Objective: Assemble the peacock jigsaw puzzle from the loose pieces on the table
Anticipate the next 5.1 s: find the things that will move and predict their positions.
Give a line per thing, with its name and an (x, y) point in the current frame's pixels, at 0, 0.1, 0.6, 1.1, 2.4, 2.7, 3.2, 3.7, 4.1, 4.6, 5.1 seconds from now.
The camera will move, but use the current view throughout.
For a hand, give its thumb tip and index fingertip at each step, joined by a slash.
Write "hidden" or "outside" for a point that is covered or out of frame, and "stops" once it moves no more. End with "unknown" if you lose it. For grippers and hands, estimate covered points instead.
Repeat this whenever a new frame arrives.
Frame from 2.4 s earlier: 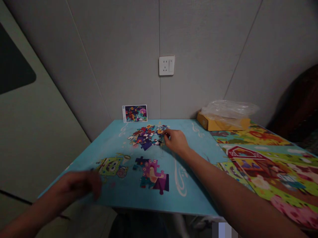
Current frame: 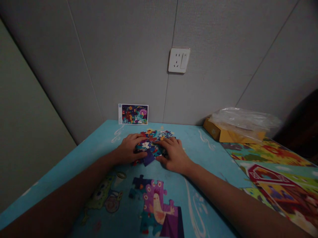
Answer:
plain purple puzzle piece: (149, 159) (148, 158) (142, 147) (134, 140) (137, 139) hidden hidden hidden hidden hidden hidden
dark purple and red puzzle piece: hidden hidden (131, 166) (129, 163) (129, 163) (129, 163) (129, 163) (129, 163) (129, 163) (130, 163) (129, 154)
left hand: (147, 154)/(148, 139) (149, 159)/(150, 139) (146, 154)/(149, 139) (142, 141)/(142, 133) (139, 134)/(140, 130) (141, 144)/(141, 135) (141, 146)/(142, 137) (136, 140)/(138, 131) (138, 158)/(141, 135) (135, 164)/(141, 137) (135, 148)/(137, 136)
right hand: (157, 158)/(155, 143) (157, 158)/(156, 142) (166, 158)/(155, 145) (162, 151)/(158, 147) (161, 143)/(162, 152) (161, 144)/(164, 151) (161, 146)/(163, 151) (166, 145)/(166, 150) (164, 145)/(164, 150) (166, 144)/(166, 149) (182, 136)/(180, 140)

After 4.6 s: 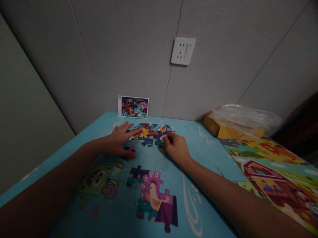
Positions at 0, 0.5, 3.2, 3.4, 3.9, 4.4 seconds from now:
dark purple and red puzzle piece: (128, 153) (127, 145) (128, 145) (128, 145) hidden hidden
left hand: (133, 155)/(140, 130) (134, 140)/(136, 128) (135, 129)/(137, 126) (137, 129)/(139, 125) (147, 146)/(150, 137) (146, 149)/(150, 136)
right hand: (165, 137)/(164, 143) (181, 131)/(179, 134) (176, 158)/(168, 149) (167, 139)/(170, 132) (161, 148)/(162, 145) (171, 138)/(176, 131)

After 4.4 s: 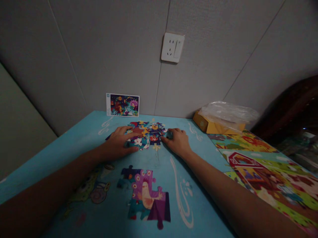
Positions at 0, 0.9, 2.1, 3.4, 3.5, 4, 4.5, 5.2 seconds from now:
yellow puzzle piece: (144, 132) (144, 132) hidden hidden hidden (139, 127) stops
pale blue patterned puzzle piece: hidden hidden hidden hidden hidden hidden (140, 128) (148, 143)
left hand: (138, 148)/(141, 135) (136, 141)/(138, 135) (131, 128)/(130, 129) (127, 124)/(129, 119) (126, 122)/(128, 118) (132, 126)/(132, 127) (137, 132)/(136, 133) (127, 127)/(124, 127)
right hand: (163, 136)/(168, 128) (162, 135)/(163, 130) (151, 138)/(148, 130) (156, 135)/(155, 128) (155, 135)/(157, 128) (157, 131)/(157, 125) (155, 127)/(154, 122) (150, 137)/(146, 136)

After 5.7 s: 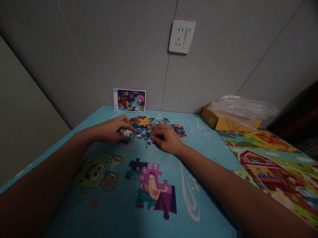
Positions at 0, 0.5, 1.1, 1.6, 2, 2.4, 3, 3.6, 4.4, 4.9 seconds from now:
cream and teal puzzle piece: (127, 134) (141, 130) (125, 131) (128, 129) (146, 131) (150, 132) (158, 137) (155, 133) hidden hidden
left hand: (127, 137)/(135, 131) (141, 133)/(137, 130) (117, 122)/(121, 121) (129, 130)/(123, 127) (146, 130)/(141, 127) (149, 134)/(146, 131) (142, 123)/(140, 122) (137, 120)/(138, 122) (135, 131)/(135, 120) (137, 128)/(138, 124)
right hand: (153, 138)/(150, 137) (149, 136)/(148, 134) (161, 134)/(161, 136) (158, 132)/(158, 130) (150, 135)/(150, 128) (149, 135)/(148, 129) (158, 133)/(159, 136) (159, 129)/(160, 135) (158, 134)/(155, 132) (155, 133)/(154, 129)

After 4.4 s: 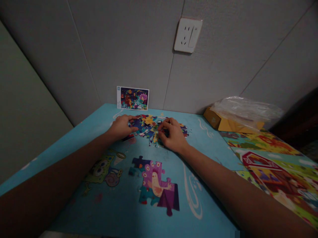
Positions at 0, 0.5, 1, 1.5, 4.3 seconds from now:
dark blue and red puzzle piece: (136, 124) (142, 124) (148, 128) hidden hidden
left hand: (137, 129)/(138, 118) (140, 126)/(141, 122) (147, 130)/(149, 129) (145, 132)/(146, 124) (141, 129)/(148, 127)
right hand: (160, 133)/(158, 130) (158, 132)/(156, 127) (152, 133)/(153, 131) (161, 132)/(160, 131) unknown

